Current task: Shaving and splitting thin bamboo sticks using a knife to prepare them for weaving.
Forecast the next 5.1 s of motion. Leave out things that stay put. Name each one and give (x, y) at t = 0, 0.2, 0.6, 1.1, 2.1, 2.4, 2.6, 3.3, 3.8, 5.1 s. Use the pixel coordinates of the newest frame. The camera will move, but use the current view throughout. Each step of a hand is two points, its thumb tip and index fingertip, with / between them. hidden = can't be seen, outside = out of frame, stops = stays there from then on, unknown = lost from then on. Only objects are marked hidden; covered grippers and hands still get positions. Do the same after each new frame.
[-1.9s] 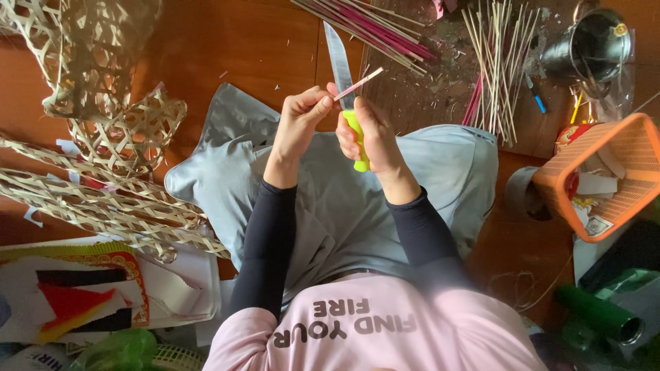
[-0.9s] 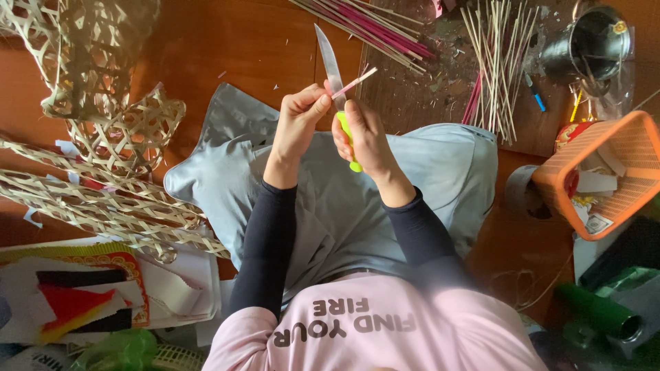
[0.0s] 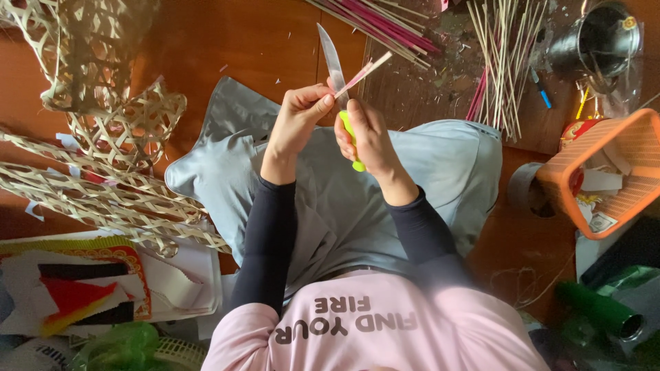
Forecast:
knife with yellow-green handle: (341, 99) (344, 100) (351, 98) (360, 97) (356, 99) (352, 102) (360, 98) (352, 103) (361, 93) (368, 98)
pale pink bamboo stick: (356, 79) (359, 81) (379, 71) (400, 66) (413, 61) (403, 55) (413, 57) (409, 57) (401, 58) (413, 60)
left hand: (331, 95)/(340, 100) (328, 101)/(335, 114) (329, 103)/(336, 117) (328, 104)/(337, 111) (336, 103)/(341, 110) (339, 101)/(341, 116) (340, 103)/(340, 122) (336, 103)/(334, 120) (330, 105)/(329, 120) (335, 105)/(339, 121)
right hand: (353, 102)/(327, 90) (358, 102)/(329, 86) (365, 98)/(335, 82) (374, 96)/(344, 80) (371, 98)/(337, 87) (365, 101)/(335, 90) (375, 98)/(340, 85) (366, 102)/(333, 92) (377, 92)/(341, 77) (385, 95)/(343, 89)

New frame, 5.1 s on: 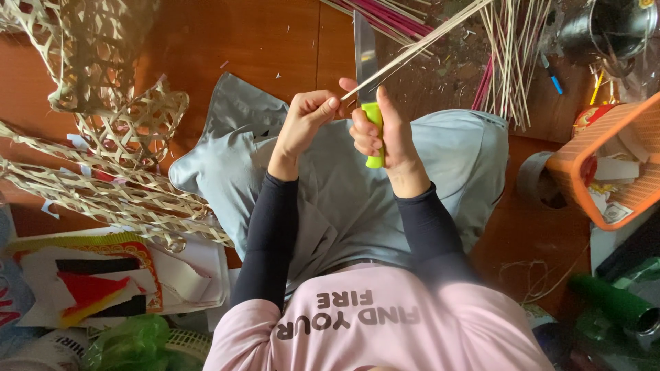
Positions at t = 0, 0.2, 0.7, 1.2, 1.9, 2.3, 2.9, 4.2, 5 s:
knife with yellow-green handle: (368, 90) (364, 89) (312, 97) (308, 97) (309, 86) (302, 87) (347, 83) (326, 99) (348, 108)
pale pink bamboo stick: (415, 49) (408, 47) (311, 56) (300, 57) (318, 52) (298, 61) (421, 37) (329, 82) (270, 83)
left hand: (336, 98)/(341, 115) (336, 98)/(341, 114) (312, 73)/(308, 67) (302, 71)/(298, 67) (315, 79)/(313, 69) (301, 80)/(301, 64) (327, 87)/(330, 91) (332, 93)/(328, 71) (272, 70)/(282, 75)
right hand: (386, 86)/(343, 82) (381, 86)/(342, 79) (318, 95)/(316, 116) (313, 96)/(301, 97) (316, 99)/(315, 113) (308, 94)/(308, 106) (358, 83)/(328, 69) (330, 102)/(332, 76) (344, 114)/(351, 97)

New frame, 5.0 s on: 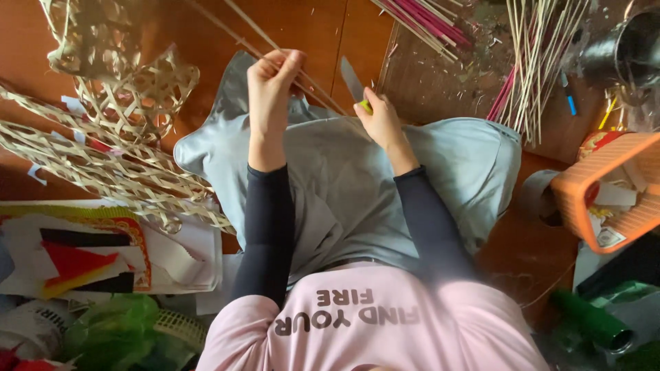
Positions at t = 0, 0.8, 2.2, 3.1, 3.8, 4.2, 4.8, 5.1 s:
pale pink bamboo stick: (287, 64) (321, 40) (329, 34) (351, 28) (367, 31) (535, 60) hidden hidden
left hand: (293, 50)/(302, 56) (322, 68)/(312, 76) (344, 65)/(345, 63) (338, 74)/(337, 77) (337, 83)/(338, 82) (226, 46)/(230, 54) (209, 59)/(210, 60) (212, 51)/(190, 37)
right hand: (357, 104)/(366, 87) (364, 127)/(353, 128) (387, 113)/(384, 101) (391, 119)/(384, 117) (408, 113)/(402, 114) (526, 110)/(526, 103) (481, 73)/(480, 69) (345, 130)/(362, 123)

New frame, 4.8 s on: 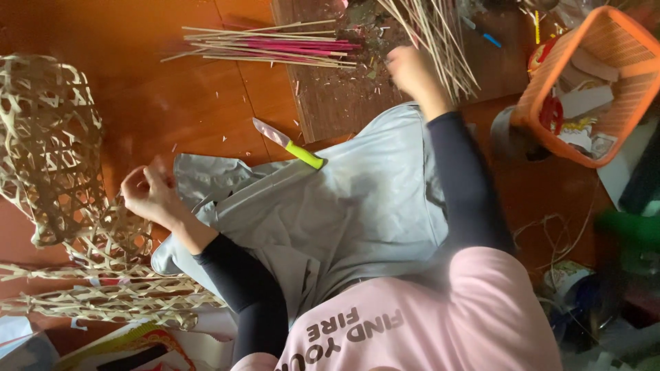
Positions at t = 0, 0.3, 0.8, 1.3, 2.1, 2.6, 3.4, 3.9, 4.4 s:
knife with yellow-green handle: (288, 144) (289, 141) (303, 65) (281, 100) (212, 196) (216, 177) (206, 182) (219, 180) (216, 184)
magenta bamboo stick: hidden hidden hidden (176, 153) (222, 123) (253, 127) (254, 128) (264, 128) (266, 128)
left hand: (147, 168)/(148, 168) (139, 164)/(115, 163) (156, 159)/(163, 156) (174, 149)/(173, 144) (226, 135)/(216, 119) (258, 129)/(251, 121) (255, 138)/(247, 125) (264, 139)/(256, 124) (268, 138)/(259, 124)
right hand: (392, 62)/(390, 58) (300, 165)/(313, 151) (328, 67)/(323, 51) (304, 94)/(308, 91) (287, 147)/(292, 175) (274, 145)/(255, 128) (269, 147)/(249, 121) (279, 153)/(260, 131) (277, 156)/(262, 126)

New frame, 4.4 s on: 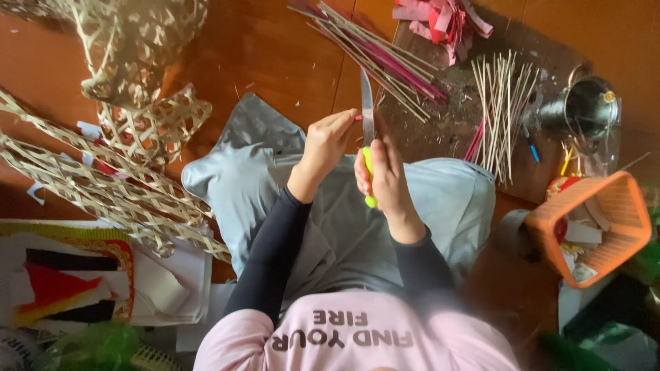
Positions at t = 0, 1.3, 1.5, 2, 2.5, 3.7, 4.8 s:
knife with yellow-green handle: (368, 139) (372, 143) (378, 143) (372, 142) (371, 145) (381, 147) (382, 143)
magenta bamboo stick: (358, 117) (352, 126) (361, 121) (363, 118) (365, 120) (404, 108) (450, 97)
left hand: (353, 127)/(356, 111) (346, 132)/(342, 130) (347, 127)/(345, 125) (359, 132)/(358, 120) (352, 125)/(355, 132) (361, 124)/(358, 137) (352, 130)/(346, 150)
right hand: (376, 145)/(371, 114) (380, 146)/(369, 124) (387, 148)/(383, 110) (378, 139)/(372, 112) (382, 143)/(371, 122) (389, 144)/(375, 148) (394, 141)/(368, 122)

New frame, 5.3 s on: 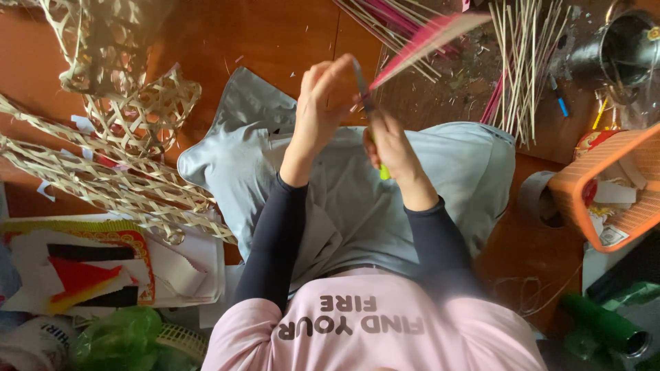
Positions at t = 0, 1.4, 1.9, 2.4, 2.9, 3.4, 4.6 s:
knife with yellow-green handle: (370, 117) (369, 120) (336, 77) (527, 96) (450, 88) (393, 124) (382, 149)
magenta bamboo stick: (415, 54) (328, 64) (278, 64) (530, 51) (545, 67) stops
plain bamboo stick: hidden hidden hidden hidden hidden (310, 60) (365, 116)
left hand: (358, 96)/(348, 60) (324, 77)/(331, 73) (281, 67)/(286, 55) (309, 79)/(308, 71) (313, 78)/(311, 71) (287, 68)/(276, 56) (364, 130)/(368, 119)
right hand: (373, 113)/(363, 111) (355, 124)/(347, 128) (335, 81)/(326, 78) (521, 98)/(521, 98) (429, 67)/(427, 68) (383, 144)/(384, 142) (384, 160)/(372, 117)

